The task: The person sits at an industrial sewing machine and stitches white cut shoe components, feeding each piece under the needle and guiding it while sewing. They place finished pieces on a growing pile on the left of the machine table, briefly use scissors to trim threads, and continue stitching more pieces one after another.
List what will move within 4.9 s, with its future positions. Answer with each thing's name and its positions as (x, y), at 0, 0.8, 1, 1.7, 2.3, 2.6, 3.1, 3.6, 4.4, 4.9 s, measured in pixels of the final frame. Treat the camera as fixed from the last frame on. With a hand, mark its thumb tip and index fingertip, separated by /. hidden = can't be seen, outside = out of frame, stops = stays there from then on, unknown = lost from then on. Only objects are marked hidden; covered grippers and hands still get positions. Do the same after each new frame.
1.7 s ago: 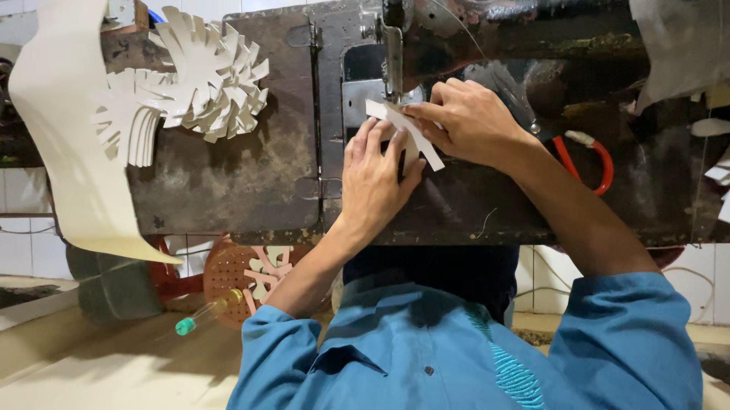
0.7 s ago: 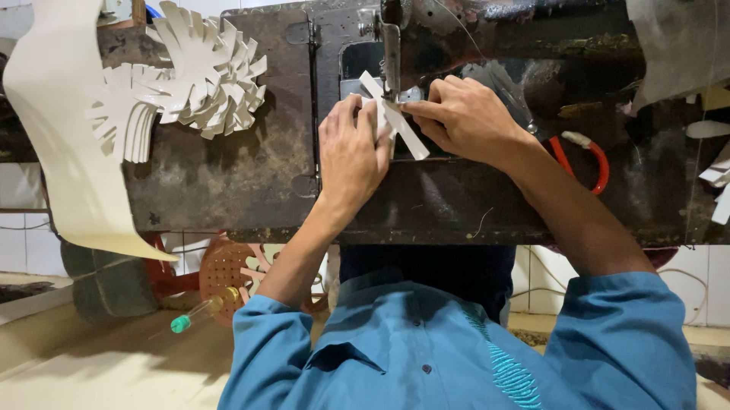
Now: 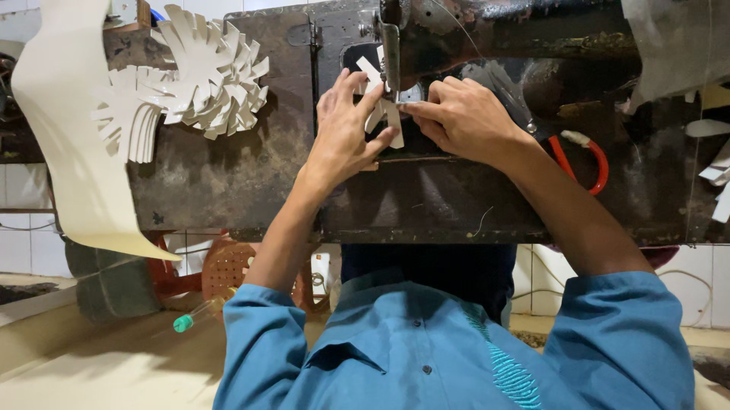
white fan-shaped shoe piece: (375, 100) (369, 79) (369, 77) (353, 124) (399, 138) (397, 131) (395, 121) (372, 107) (375, 84) (374, 76)
left hand: (391, 133)/(380, 87) (384, 120)/(382, 80) (387, 113)/(383, 78) (392, 146)/(369, 112) (417, 152)/(393, 127) (413, 163)/(421, 133) (428, 155)/(419, 123) (395, 147)/(387, 125) (391, 113)/(381, 81) (383, 107)/(380, 87)
right hand: (419, 122)/(406, 109) (418, 119)/(410, 107) (422, 87)/(426, 89) (428, 79)/(424, 77) (428, 78)/(418, 67) (425, 80)/(414, 70) (425, 80)/(418, 83) (423, 82)/(415, 73) (420, 82)/(411, 71) (420, 80)/(413, 78)

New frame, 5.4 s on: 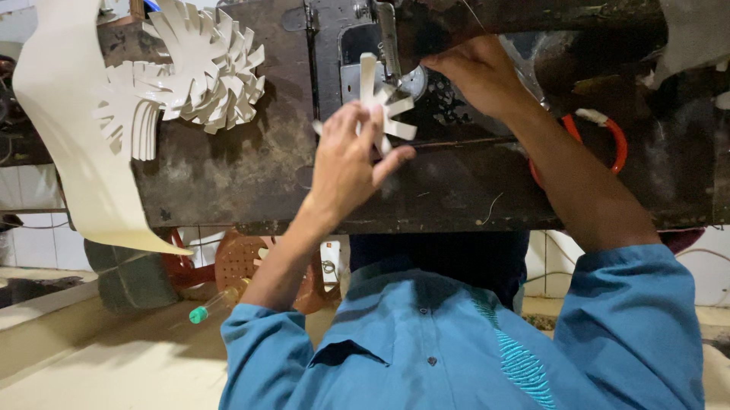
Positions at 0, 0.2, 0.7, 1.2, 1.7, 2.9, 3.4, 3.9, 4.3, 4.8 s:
white fan-shaped shoe piece: (374, 112) (397, 118) (400, 109) (396, 102) (378, 97) (373, 66) (364, 96) (392, 119) (394, 112) (390, 100)
left hand: (410, 154)/(379, 113) (432, 158)/(401, 115) (421, 145)/(420, 117) (434, 145)/(421, 110) (397, 133)/(389, 113) (388, 94)/(392, 55) (399, 135)/(371, 98) (423, 151)/(403, 113) (420, 149)/(418, 123) (427, 140)/(414, 114)
right hand: (428, 63)/(419, 48) (432, 61)/(424, 62) (427, 59)/(419, 58) (423, 62)/(415, 55) (423, 62)/(419, 62) (423, 62)/(413, 49) (428, 63)/(439, 78) (426, 64)/(416, 53) (424, 63)/(416, 53) (423, 62)/(419, 58)

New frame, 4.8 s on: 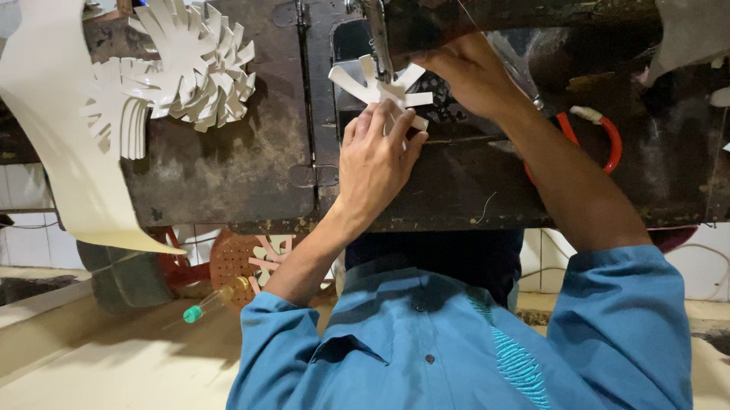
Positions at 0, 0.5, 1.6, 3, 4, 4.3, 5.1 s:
white fan-shaped shoe piece: (384, 97) (373, 92) (362, 59) (387, 116) (378, 97) (370, 85) (371, 77)
left hand: (422, 137)/(409, 111) (386, 129)/(380, 110) (383, 93)/(374, 61) (418, 136)/(400, 111) (433, 137)/(406, 112) (389, 132)/(380, 113) (389, 97)/(377, 59)
right hand: (417, 58)/(414, 54) (417, 59)/(410, 58) (417, 56)/(408, 49) (422, 59)/(425, 71) (420, 60)/(412, 60) (417, 61)/(409, 55) (419, 55)/(407, 42)

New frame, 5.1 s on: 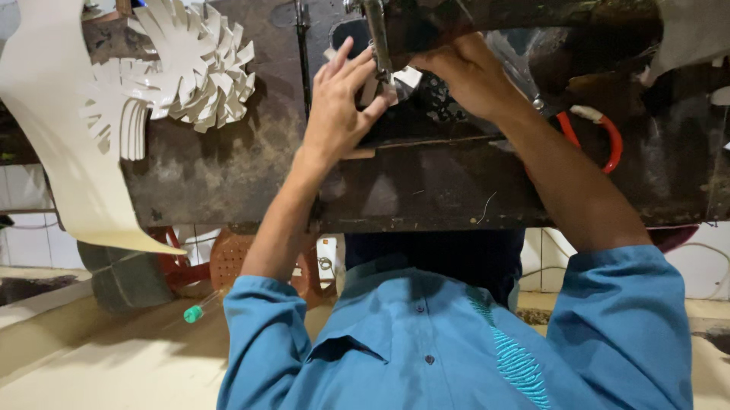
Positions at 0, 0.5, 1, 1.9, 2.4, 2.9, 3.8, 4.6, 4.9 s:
white fan-shaped shoe piece: (371, 77) (366, 68) (362, 59) (393, 111) (391, 99) (386, 90) (374, 78) stops
left hand: (389, 97)/(376, 60) (385, 93)/(384, 57) (379, 89)/(372, 61) (392, 136)/(392, 116) (381, 138)/(391, 110) (369, 119)/(377, 101) (400, 92)/(379, 43) (386, 98)/(380, 53) (387, 96)/(387, 58)
right hand: (419, 55)/(407, 43) (415, 57)/(406, 48) (420, 56)/(407, 39) (422, 57)/(411, 50) (416, 58)/(406, 53) (418, 60)/(413, 58) (418, 55)/(407, 35) (420, 55)/(410, 41) (417, 54)/(405, 45)

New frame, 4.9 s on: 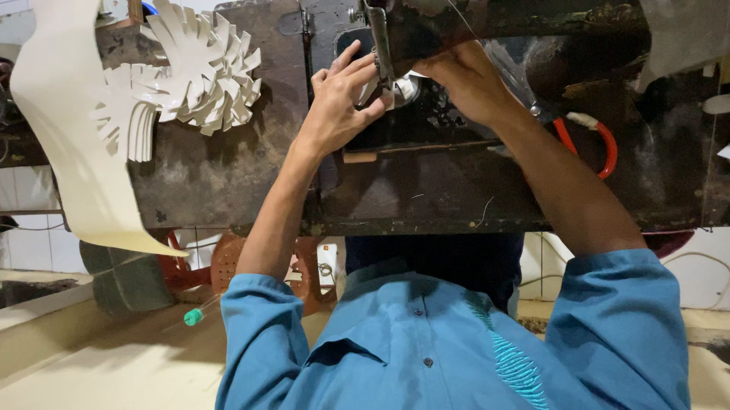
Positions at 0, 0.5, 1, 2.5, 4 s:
white fan-shaped shoe piece: (372, 82) (372, 76) (351, 86) (388, 101) (377, 76)
left hand: (389, 103)/(389, 66) (384, 98)/(383, 69) (394, 136)/(362, 92) (389, 141)/(389, 114) (394, 105)/(360, 67)
right hand: (419, 63)/(406, 54) (419, 66)/(408, 58) (419, 67)/(414, 70) (421, 65)/(410, 64) (419, 64)/(408, 57)

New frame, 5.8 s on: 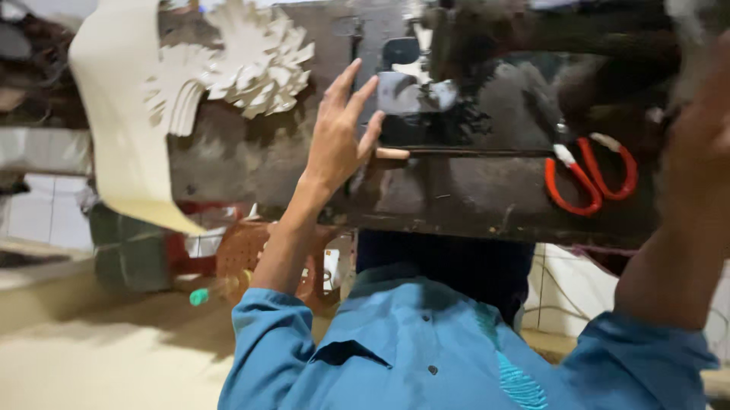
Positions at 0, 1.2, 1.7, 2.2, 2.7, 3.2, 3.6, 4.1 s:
white fan-shaped shoe piece: (177, 73) (423, 143) (413, 148) (413, 140) (412, 138) (412, 129) (405, 123) (392, 101)
left hand: (377, 115)/(371, 78) (453, 183)/(422, 159) (421, 144)/(416, 127) (427, 140)/(426, 117) (431, 138)/(426, 113) (422, 141)/(422, 114) (416, 139)/(417, 115) (393, 128)/(400, 109)
right hand: (625, 66)/(680, 17) (451, 159)/(458, 128) (441, 135)/(438, 121) (460, 55)/(465, 40) (462, 70)/(459, 67) (459, 83)/(457, 96) (454, 89)/(460, 102) (451, 86)/(451, 92)

